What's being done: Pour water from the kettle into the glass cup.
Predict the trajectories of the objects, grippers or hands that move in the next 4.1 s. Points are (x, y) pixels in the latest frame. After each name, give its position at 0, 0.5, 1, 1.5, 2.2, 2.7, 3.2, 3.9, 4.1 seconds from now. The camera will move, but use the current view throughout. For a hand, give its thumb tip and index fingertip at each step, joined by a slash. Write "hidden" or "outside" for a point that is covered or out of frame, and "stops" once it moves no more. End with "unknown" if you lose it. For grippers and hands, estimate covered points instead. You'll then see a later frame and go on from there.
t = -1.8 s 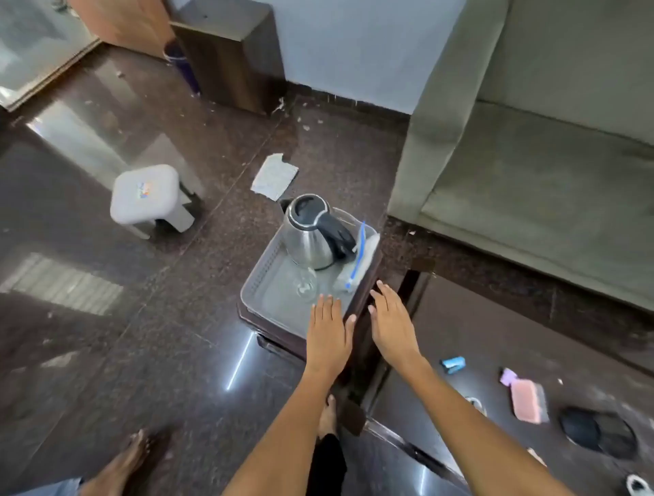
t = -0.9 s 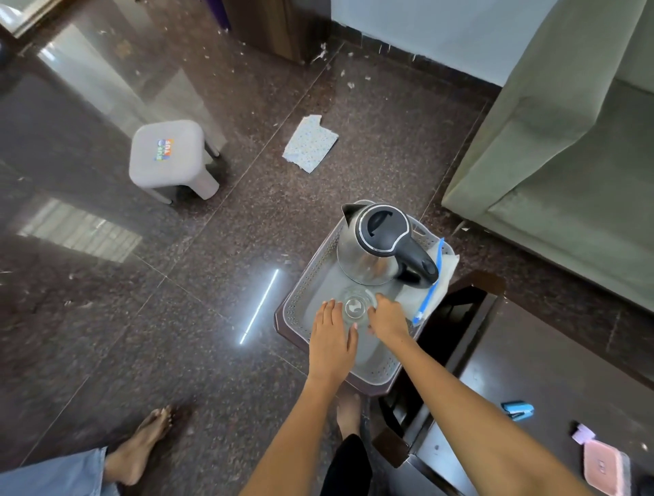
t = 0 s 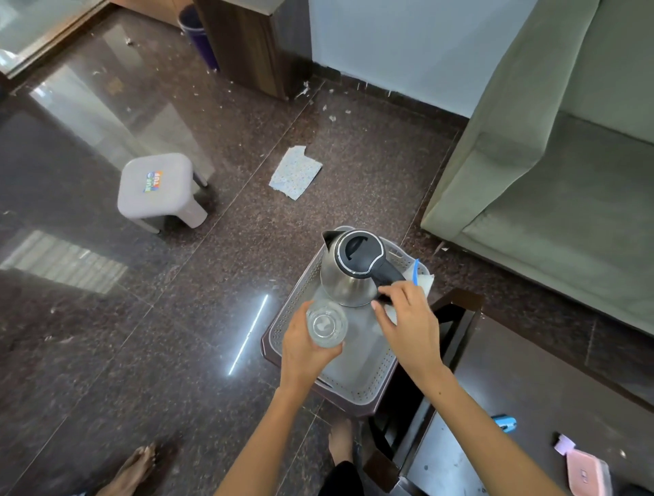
steel electric kettle: (354, 268) (354, 268) (349, 278) (434, 322) outside outside outside outside outside
clear glass cup: (326, 324) (331, 325) (317, 326) (361, 361) outside outside (492, 487) (481, 483) (480, 482)
left hand: (344, 343)/(322, 306) (347, 345)/(323, 305) (336, 348)/(316, 310) (385, 394)/(366, 345) outside outside outside/(490, 473) outside/(467, 457) outside/(462, 473)
right hand: (377, 301)/(383, 291) (381, 294)/(400, 297) (372, 302)/(400, 309) (492, 382)/(536, 404) outside outside outside outside outside

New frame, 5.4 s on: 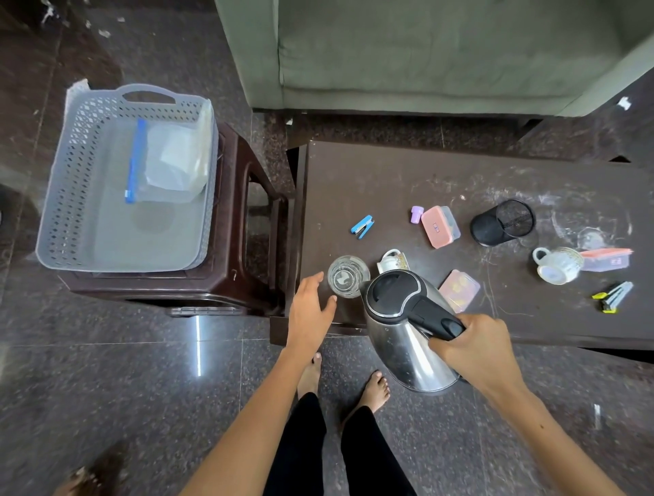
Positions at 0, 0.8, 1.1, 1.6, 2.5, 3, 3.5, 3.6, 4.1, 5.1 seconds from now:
right hand: (440, 344)/(465, 349) (428, 322)/(446, 325) (425, 316)/(446, 318) (421, 316)/(439, 319) (425, 314)/(442, 314) (426, 312)/(444, 311) (425, 312)/(442, 310) stops

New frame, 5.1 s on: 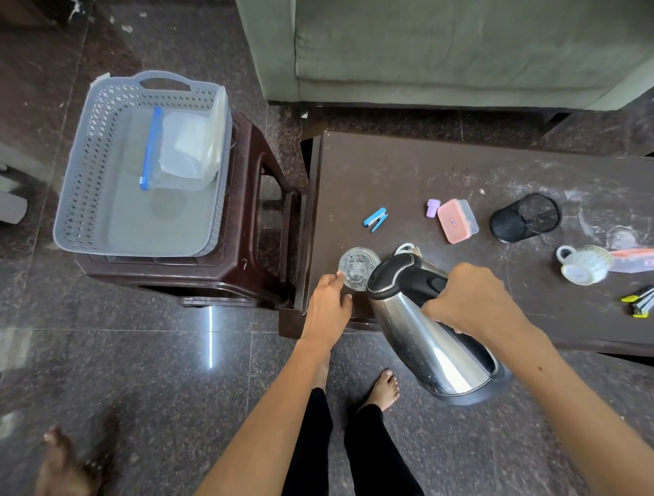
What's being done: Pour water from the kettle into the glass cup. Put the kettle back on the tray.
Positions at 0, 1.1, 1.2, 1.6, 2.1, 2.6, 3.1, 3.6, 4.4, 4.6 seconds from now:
steel electric kettle: (430, 325) (419, 282) (408, 269) (292, 206) (173, 170) (168, 192) (172, 191) (180, 202) (161, 213) (163, 210)
blue-zip plastic bag with tissue: (184, 147) (184, 147) (184, 147) (184, 147) (184, 147) (184, 147) (184, 147) (193, 121) (213, 151) (215, 148)
left hand: (347, 294)/(342, 273) (339, 275)/(328, 265) (324, 267)/(313, 258) (193, 204)/(198, 203) (45, 151)/(65, 146) (27, 159)/(34, 140) (100, 184)/(85, 95) (87, 191)/(110, 113) (71, 186)/(81, 117) (74, 180)/(80, 109)
right hand: (439, 303)/(456, 301) (536, 364)/(600, 380) (526, 345)/(592, 361) (317, 236)/(367, 239) (113, 156)/(136, 157) (124, 177)/(153, 179) (128, 172)/(150, 181) (150, 129)/(150, 134) (186, 125)/(178, 133) (199, 122)/(192, 130)

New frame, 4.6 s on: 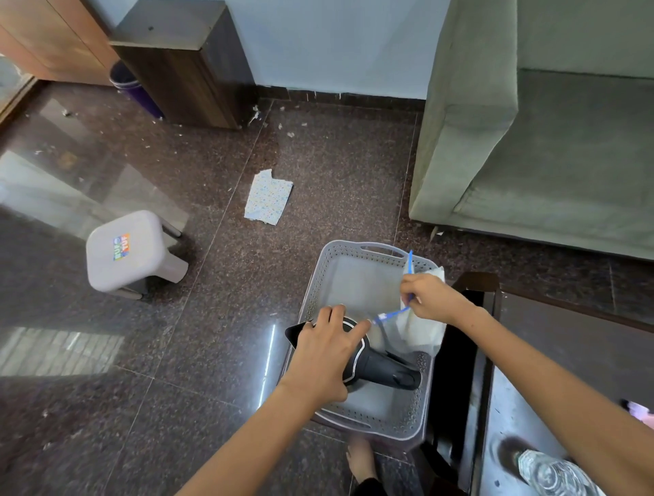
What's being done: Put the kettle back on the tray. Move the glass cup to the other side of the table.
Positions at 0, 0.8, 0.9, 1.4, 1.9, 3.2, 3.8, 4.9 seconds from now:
steel electric kettle: (349, 353) (360, 309) (362, 297) (355, 289) (354, 286) (340, 273) stops
clear glass cup: (554, 476) (554, 476) (554, 476) (554, 476) (554, 476) (554, 476) (559, 487) outside
left hand: (349, 378)/(366, 317) (357, 332)/(378, 274) (360, 321)/(380, 263) (359, 342)/(362, 328) (366, 370)/(376, 336) (562, 486)/(554, 452) (569, 493)/(555, 459) outside
right hand: (420, 302)/(414, 309) (425, 334)/(420, 314) (418, 338)/(422, 311) (396, 309)/(416, 304) (385, 310)/(415, 308) (592, 475)/(604, 456) outside/(564, 458) outside

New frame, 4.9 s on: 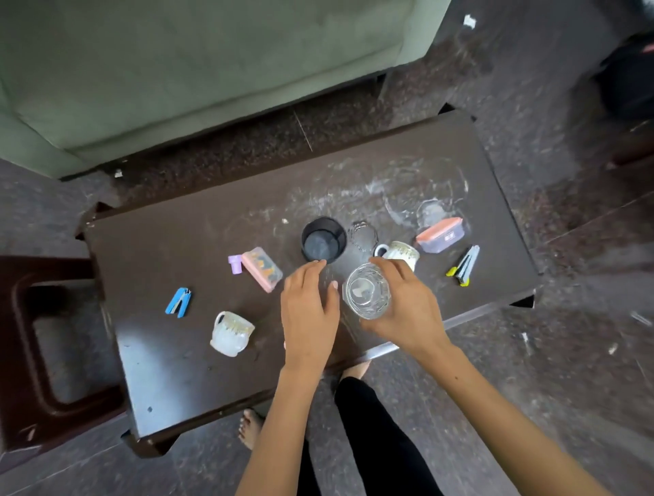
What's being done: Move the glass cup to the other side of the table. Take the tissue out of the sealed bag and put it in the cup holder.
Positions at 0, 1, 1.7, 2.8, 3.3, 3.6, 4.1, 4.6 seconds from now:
clear glass cup: (367, 291) (363, 226) (364, 225) hidden hidden hidden (325, 240) (325, 240)
blue-zip plastic bag with tissue: outside outside outside outside outside outside (50, 307) (108, 328)
left hand: (331, 282)/(324, 263) (345, 247)/(336, 229) (344, 254)/(338, 235) outside outside outside (81, 359)/(81, 354) (83, 368)/(82, 361)
right hand: (362, 320)/(371, 262) (365, 251)/(366, 201) (366, 250)/(366, 200) outside outside outside (74, 342)/(71, 349) (146, 342)/(169, 343)

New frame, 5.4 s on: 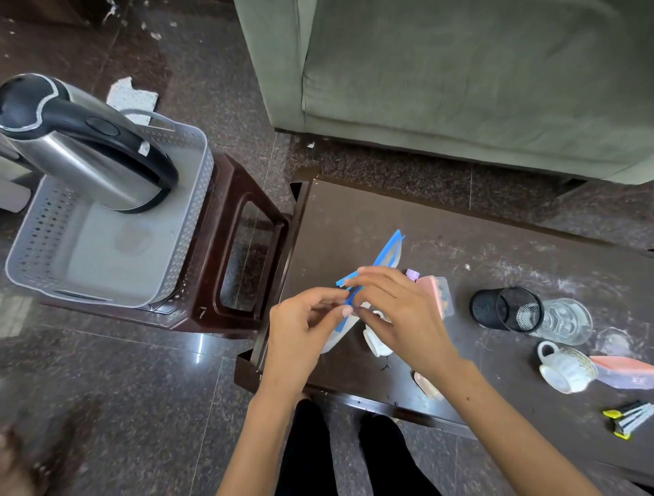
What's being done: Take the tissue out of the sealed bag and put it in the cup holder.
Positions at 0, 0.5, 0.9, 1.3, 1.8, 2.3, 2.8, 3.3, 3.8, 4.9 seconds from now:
blue-zip plastic bag with tissue: (366, 286) (348, 312) (344, 320) (338, 306) (326, 308) (321, 321) (348, 304) (346, 308) (348, 306) (336, 292)
left hand: (350, 310)/(350, 295) (335, 302)/(336, 294) (329, 299)/(334, 297) (299, 292)/(302, 294) (296, 296)/(299, 296) (335, 297)/(335, 300) (333, 299)/(338, 292) (339, 290)/(338, 286) (341, 294)/(343, 293) (326, 293)/(337, 288)
right hand: (358, 301)/(360, 304) (343, 299)/(332, 288) (339, 298)/(331, 289) (386, 293)/(374, 289) (361, 299)/(355, 295) (365, 294)/(347, 300) (359, 283)/(354, 293) (343, 294)/(345, 280) (354, 296)/(355, 284) (353, 284)/(343, 281)

